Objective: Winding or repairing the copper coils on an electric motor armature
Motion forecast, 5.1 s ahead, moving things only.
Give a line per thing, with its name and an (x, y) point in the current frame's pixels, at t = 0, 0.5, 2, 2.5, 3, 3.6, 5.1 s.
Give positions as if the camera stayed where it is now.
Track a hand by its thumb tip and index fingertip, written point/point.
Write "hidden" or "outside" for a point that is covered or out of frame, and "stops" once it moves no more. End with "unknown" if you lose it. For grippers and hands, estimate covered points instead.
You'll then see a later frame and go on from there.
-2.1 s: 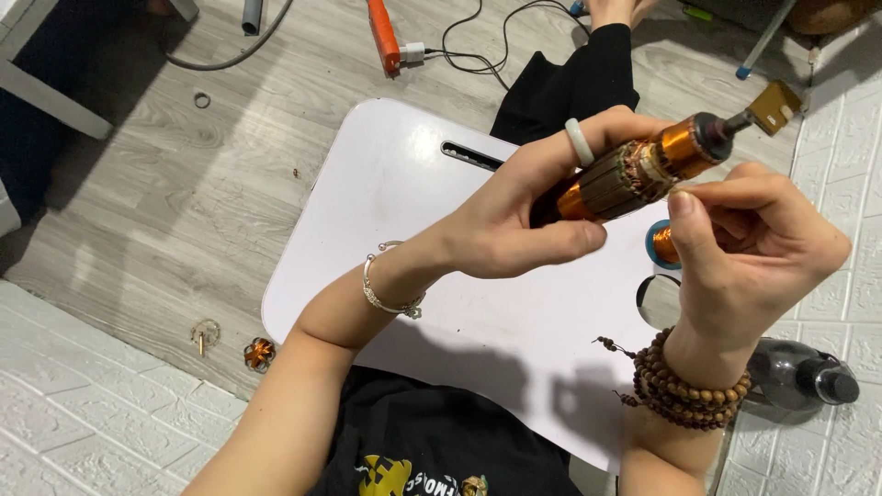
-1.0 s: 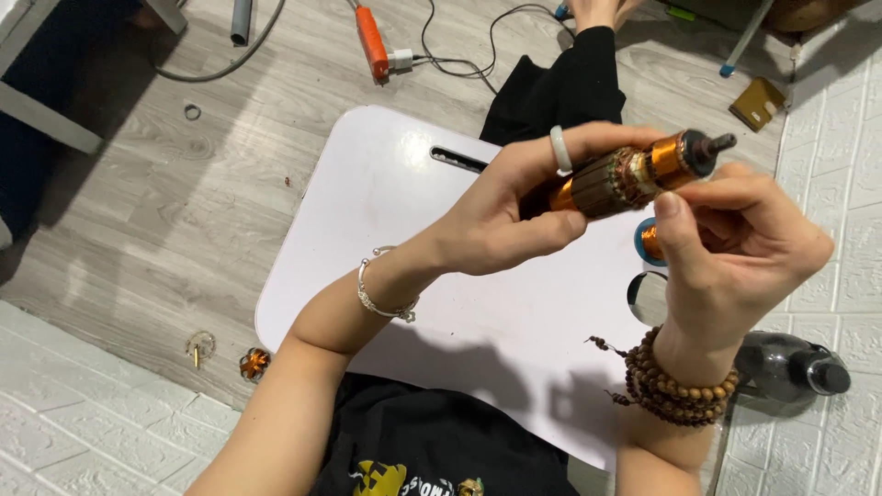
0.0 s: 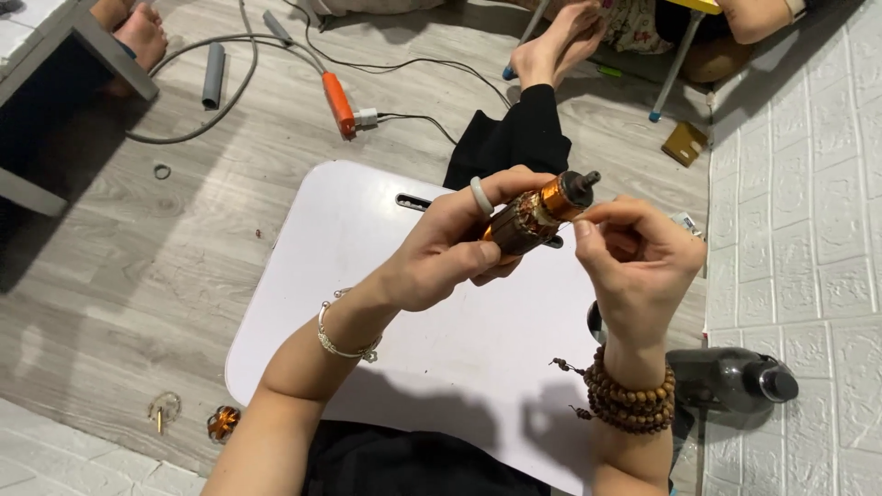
copper-wound motor armature: (524, 222) (503, 211) (510, 186) (527, 213) (541, 214) (562, 230) (575, 229)
thin copper wire strand: (572, 223) (578, 190) (513, 227) (561, 233) (570, 243) (594, 256) hidden
left hand: (494, 256)/(550, 184) (477, 253)/(527, 175) (502, 239)/(527, 150) (493, 247)/(553, 173) (493, 260)/(563, 176) (534, 284)/(580, 188) (539, 253)/(582, 173)
right hand: (577, 225)/(585, 216) (583, 194)/(587, 189) (527, 248)/(528, 223) (573, 238)/(575, 227) (592, 249)/(594, 234) (610, 259)/(616, 251) (589, 260)/(600, 247)

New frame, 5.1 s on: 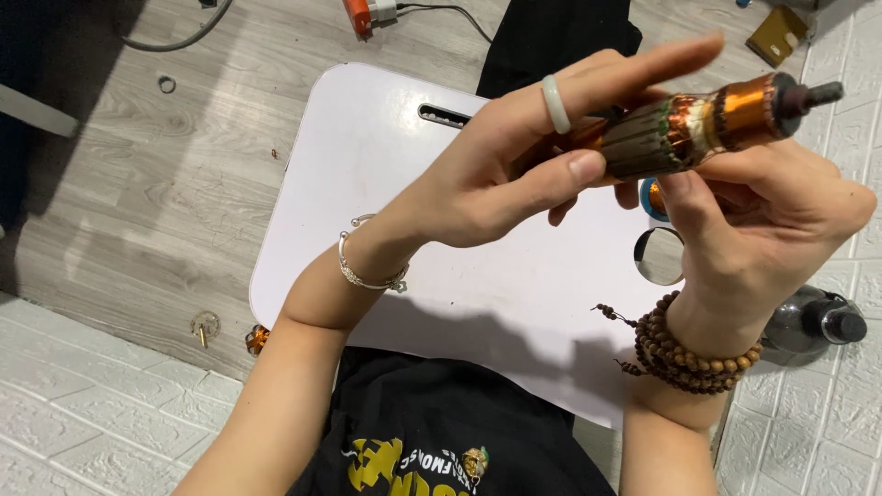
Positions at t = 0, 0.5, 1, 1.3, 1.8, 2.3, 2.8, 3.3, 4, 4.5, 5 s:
copper-wound motor armature: (661, 136) (639, 139) (644, 141) (665, 126) (665, 106) (655, 115) (651, 114) (635, 142) (656, 113) (639, 117) (628, 123)
left hand: (606, 170)/(684, 50) (594, 185)/(677, 93) (612, 199)/(686, 94) (623, 159)/(685, 76) (615, 129)/(683, 51) (610, 140)/(677, 65) (606, 146)/(674, 64) (581, 191)/(668, 99) (601, 135)/(680, 66) (588, 146)/(667, 72) (581, 148)/(649, 75)
right hand: (663, 182)/(679, 165) (647, 181)/(668, 169) (645, 185)/(667, 172) (654, 202)/(667, 168) (657, 181)/(659, 174) (650, 173)/(657, 171) (650, 183)/(654, 171) (626, 184)/(647, 167) (636, 162)/(652, 148) (624, 167)/(634, 163) (625, 172)/(627, 159)

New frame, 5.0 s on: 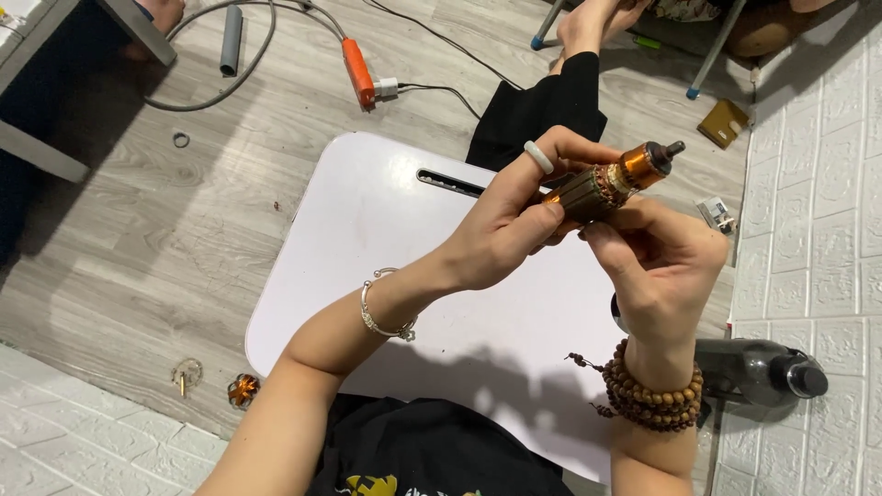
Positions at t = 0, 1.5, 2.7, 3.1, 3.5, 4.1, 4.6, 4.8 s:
copper-wound motor armature: (595, 193) (603, 184) (602, 193) (596, 193) (586, 190) (572, 181) (548, 173) (539, 168)
left hand: (559, 211)/(609, 158) (572, 212)/(624, 148) (569, 220)/(630, 148) (559, 231)/(626, 160) (553, 228)/(620, 152) (545, 223)/(601, 142) (531, 216)/(576, 131) (519, 214)/(560, 122)
right hand: (596, 231)/(596, 220) (598, 227)/(602, 227) (592, 234)/(594, 237) (593, 239)/(592, 223) (583, 229)/(585, 222) (565, 188)/(560, 186) (577, 175)/(572, 183) (579, 175)/(572, 188)

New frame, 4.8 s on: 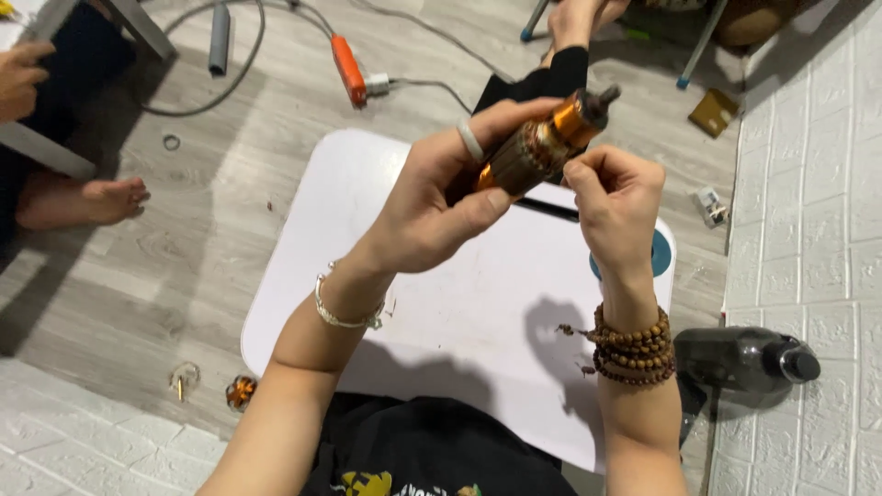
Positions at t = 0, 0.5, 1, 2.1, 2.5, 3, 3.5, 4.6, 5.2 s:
copper-wound motor armature: (528, 157) (446, 144) (503, 162) (563, 201) (597, 191) (585, 192) (583, 191) (595, 191) (587, 198)
thin copper wire strand: (558, 171) (526, 167) (506, 262) (596, 299) (595, 290) (584, 286) hidden hidden hidden
left hand: (509, 204)/(548, 110) (428, 203)/(453, 80) (479, 213)/(530, 107) (543, 242)/(591, 162) (561, 216)/(604, 140) (550, 229)/(608, 166) (543, 212)/(613, 158) (560, 205)/(619, 156) (559, 231)/(607, 163)
right hand: (571, 167)/(564, 180) (563, 160)/(556, 175) (543, 230)/(551, 152) (568, 233)/(578, 221) (593, 228)/(603, 220) (580, 232)/(598, 223) (580, 239)/(597, 234) (585, 236)/(593, 231) (583, 247)/(594, 237)

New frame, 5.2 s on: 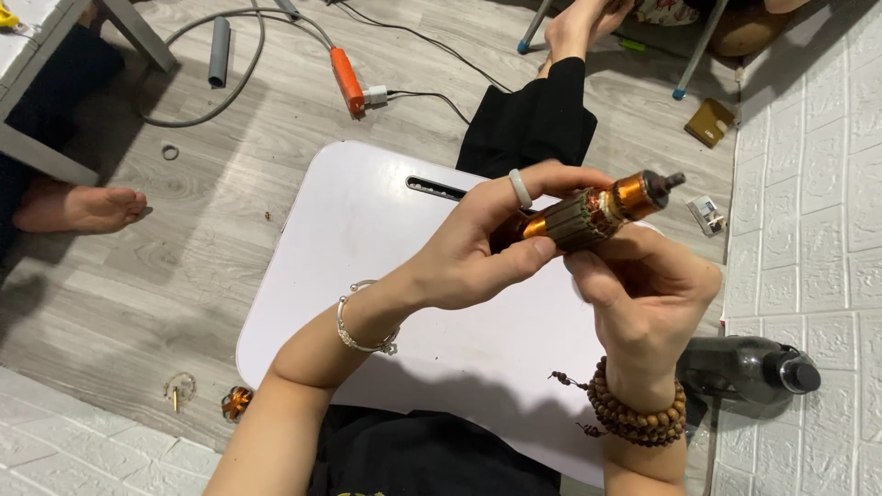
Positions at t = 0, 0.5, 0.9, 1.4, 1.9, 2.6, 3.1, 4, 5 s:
copper-wound motor armature: (582, 219) (594, 216) (583, 216) (578, 215) (607, 208) (589, 206) (580, 208) (604, 197) (577, 204)
left hand: (554, 252)/(602, 185) (561, 221)/(617, 180) (542, 249)/(613, 187) (550, 258)/(605, 181) (569, 232)/(617, 167) (562, 232)/(612, 171) (558, 241)/(604, 176) (562, 217)/(616, 160) (552, 235)/(591, 172)
right hand: (579, 265)/(590, 255) (583, 256)/(588, 249) (573, 258)/(580, 258) (575, 263)/(581, 253) (588, 248)/(592, 223) (578, 249)/(575, 246) (577, 252)/(575, 251) (587, 235)/(583, 234) (563, 239)/(570, 261)

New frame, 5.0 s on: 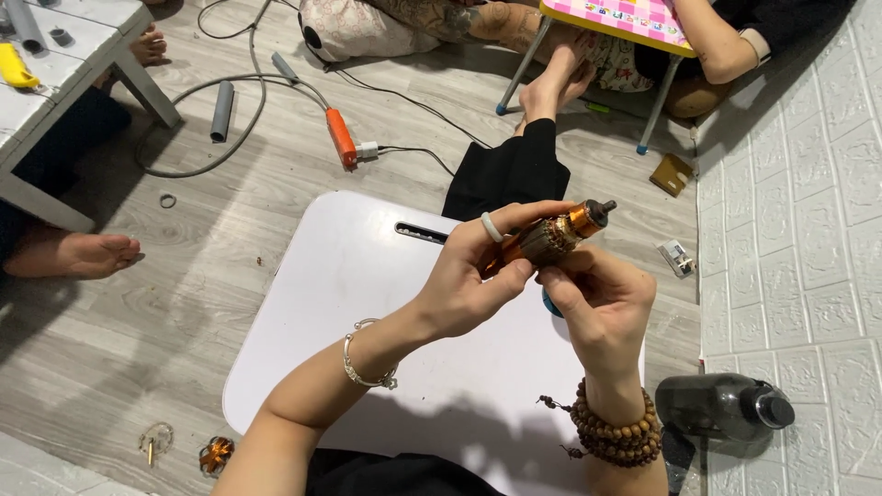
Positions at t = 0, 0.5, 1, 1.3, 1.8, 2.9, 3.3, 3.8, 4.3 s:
copper-wound motor armature: (549, 238) (567, 236) (569, 232) (566, 233) (558, 226) (545, 231) (545, 238) (557, 237) (570, 227)
left hand: (528, 266)/(559, 210) (536, 261)/(582, 203) (533, 246)/(577, 194) (539, 248)/(576, 201) (538, 248)/(575, 195) (525, 258)/(568, 198) (527, 271)/(566, 209) (539, 270)/(568, 196) (539, 251)/(573, 197)
right hand: (538, 270)/(545, 289) (568, 273)/(565, 266) (565, 266)/(565, 268) (560, 266)/(563, 274) (559, 264)/(558, 267) (542, 268)/(540, 269) (543, 276)/(546, 277) (551, 273)/(554, 266) (561, 267)/(561, 263)

